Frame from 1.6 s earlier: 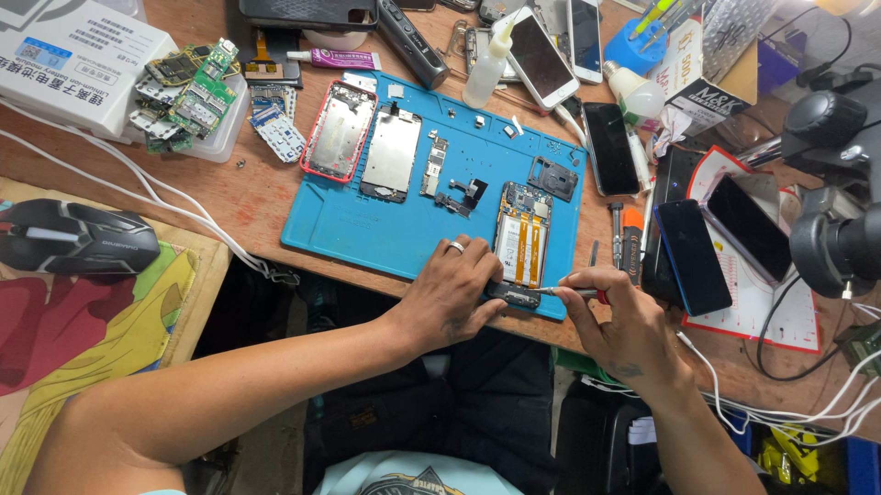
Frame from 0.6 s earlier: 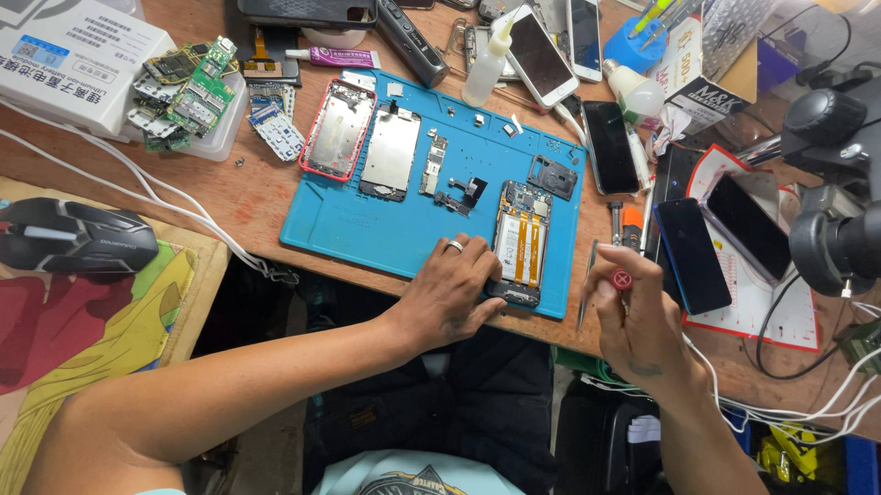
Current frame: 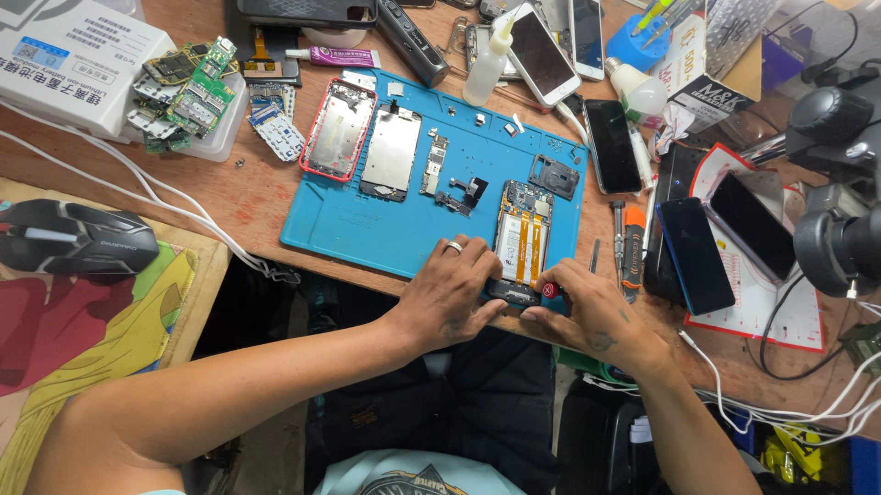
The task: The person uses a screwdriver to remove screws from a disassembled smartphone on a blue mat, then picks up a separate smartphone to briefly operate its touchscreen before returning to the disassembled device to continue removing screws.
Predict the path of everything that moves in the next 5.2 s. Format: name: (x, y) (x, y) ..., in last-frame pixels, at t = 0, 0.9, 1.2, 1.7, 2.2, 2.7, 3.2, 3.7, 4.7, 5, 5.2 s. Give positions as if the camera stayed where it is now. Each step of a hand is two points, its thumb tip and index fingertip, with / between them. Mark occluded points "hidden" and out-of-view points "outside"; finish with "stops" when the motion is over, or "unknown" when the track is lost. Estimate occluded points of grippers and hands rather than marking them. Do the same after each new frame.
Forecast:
red-capped precision screwdriver: (551, 290) (547, 286) (548, 284) (547, 283) (539, 287) (534, 284) (541, 288) (547, 288) (486, 264) stops
opened smartphone with exposed battery: (520, 242) (520, 242) (520, 242) (520, 242) (520, 242) (524, 236) (528, 227) (529, 227) (509, 221) stops
narrow black speaker cover: (513, 293) (513, 293) (513, 293) (513, 293) (516, 289) (511, 288) (514, 285) (517, 283) (463, 253) stops
left hand: (501, 308)/(491, 276) (502, 303)/(494, 277) (501, 300)/(495, 275) (501, 296)/(495, 274) (499, 296)/(497, 275) (500, 299)/(499, 274) (498, 296)/(495, 279) (498, 290)/(494, 280) (437, 244)/(451, 216) (439, 250)/(456, 233) (447, 263)/(459, 240)
right hand: (524, 318)/(542, 290) (525, 315)/(554, 296) (527, 313)/(551, 293) (525, 312)/(549, 291) (510, 312)/(528, 279) (511, 310)/(528, 281) (522, 302)/(538, 286) (541, 301)/(540, 286) (491, 268)/(477, 254) stops

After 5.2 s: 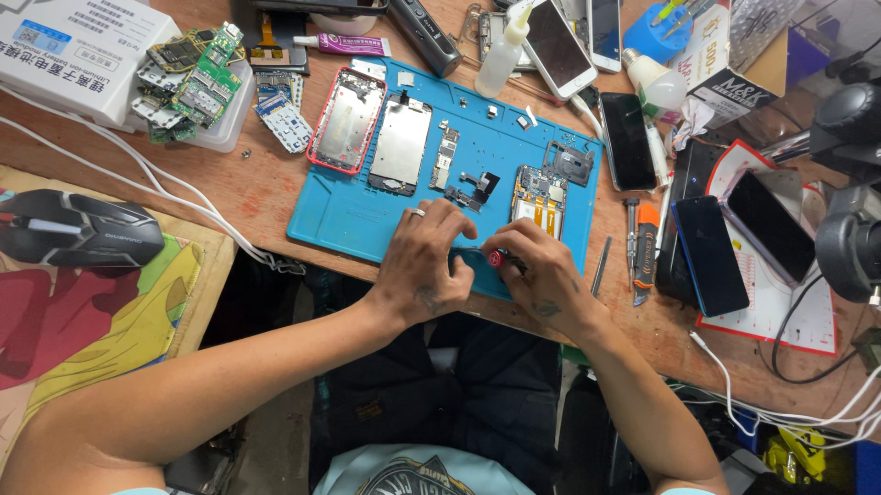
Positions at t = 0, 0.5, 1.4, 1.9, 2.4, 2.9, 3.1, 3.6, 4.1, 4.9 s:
red-capped precision screwdriver: (496, 258) (516, 249) (517, 245) (528, 240) (602, 132) (602, 127) (590, 174) (566, 268) (607, 190) (601, 166)
narrow black speaker cover: (469, 249) (478, 226) (479, 235) (480, 232) (478, 238) (476, 236) (482, 238) (526, 264) (572, 163) (569, 166)
left hand: (454, 260)/(467, 237) (471, 235)/(480, 218) (477, 250)/(488, 226) (475, 244)/(483, 226) (475, 248)/(483, 230) (473, 242)/(482, 223) (477, 246)/(483, 220) (497, 288)/(503, 254) (491, 287)/(499, 262) (497, 302)/(513, 277)
right hand: (501, 262)/(488, 248) (493, 242)/(507, 234) (493, 236)/(498, 231) (514, 234)/(518, 229) (588, 142)/(601, 136) (590, 136)/(595, 132) (568, 185)/(573, 172) (552, 265)/(547, 253) (600, 182)/(599, 168) (576, 190)/(587, 154)

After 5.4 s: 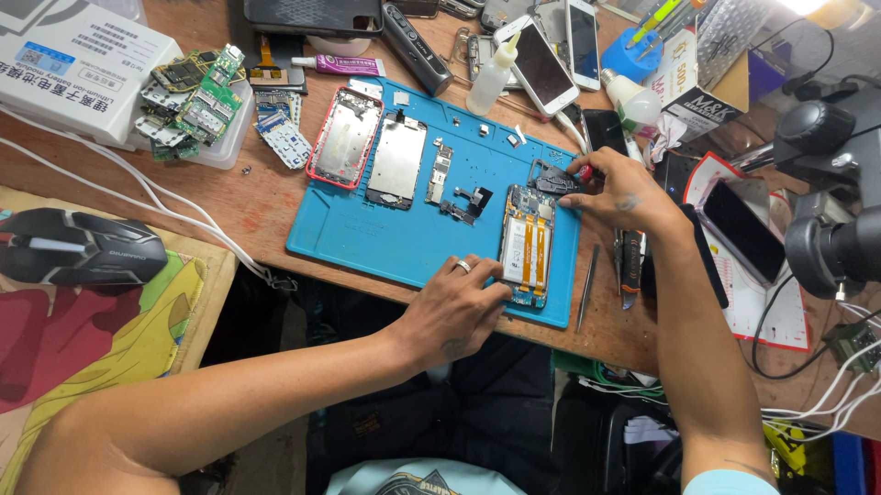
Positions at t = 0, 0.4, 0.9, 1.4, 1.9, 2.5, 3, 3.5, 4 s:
red-capped precision screwdriver: (585, 173) (585, 178) (572, 219) (591, 226) hidden hidden hidden (614, 254) (614, 254)
left hand: (494, 311)/(501, 295) (498, 312)/(500, 295) (496, 306)/(497, 277) (497, 306)/(497, 278) (494, 309)/(495, 285) (493, 309)/(498, 265) (497, 312)/(504, 265) (495, 315)/(498, 276) (495, 314)/(499, 279)
right hand: (563, 209)/(573, 172) (561, 210)/(568, 175) (562, 231)/(563, 214) (589, 236)/(595, 213) (564, 228)/(564, 216) (554, 235)/(558, 221) (546, 260)/(545, 236) (543, 234)/(545, 225) (539, 233)/(538, 225)

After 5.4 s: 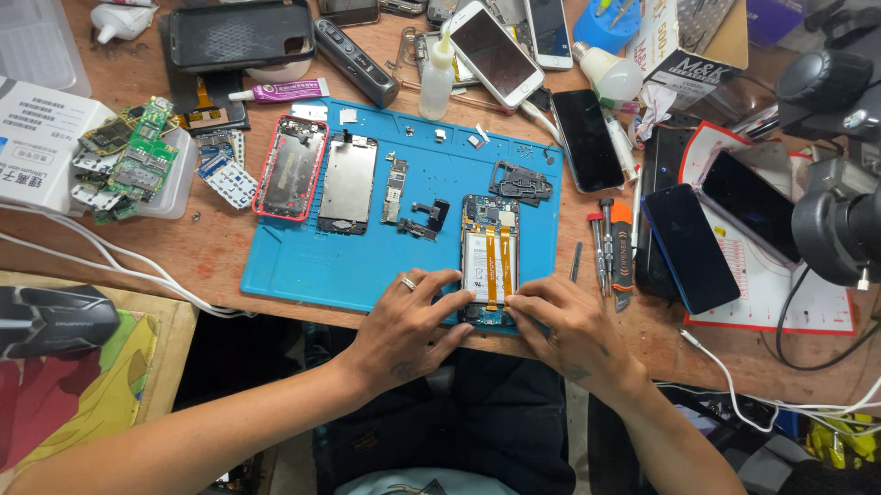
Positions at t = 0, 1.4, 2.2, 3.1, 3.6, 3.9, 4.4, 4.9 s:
orange flex ribbon cable: (507, 265) (505, 267) (504, 268) (499, 269) (497, 266) (501, 263) (557, 258) (544, 249)
right hand: (512, 315)/(511, 300) (506, 317)/(513, 310) (505, 315)/(516, 313) (511, 313)/(517, 304) (505, 291)/(517, 260) (513, 287)/(520, 259) (555, 268)/(564, 252) (546, 261)/(552, 252)

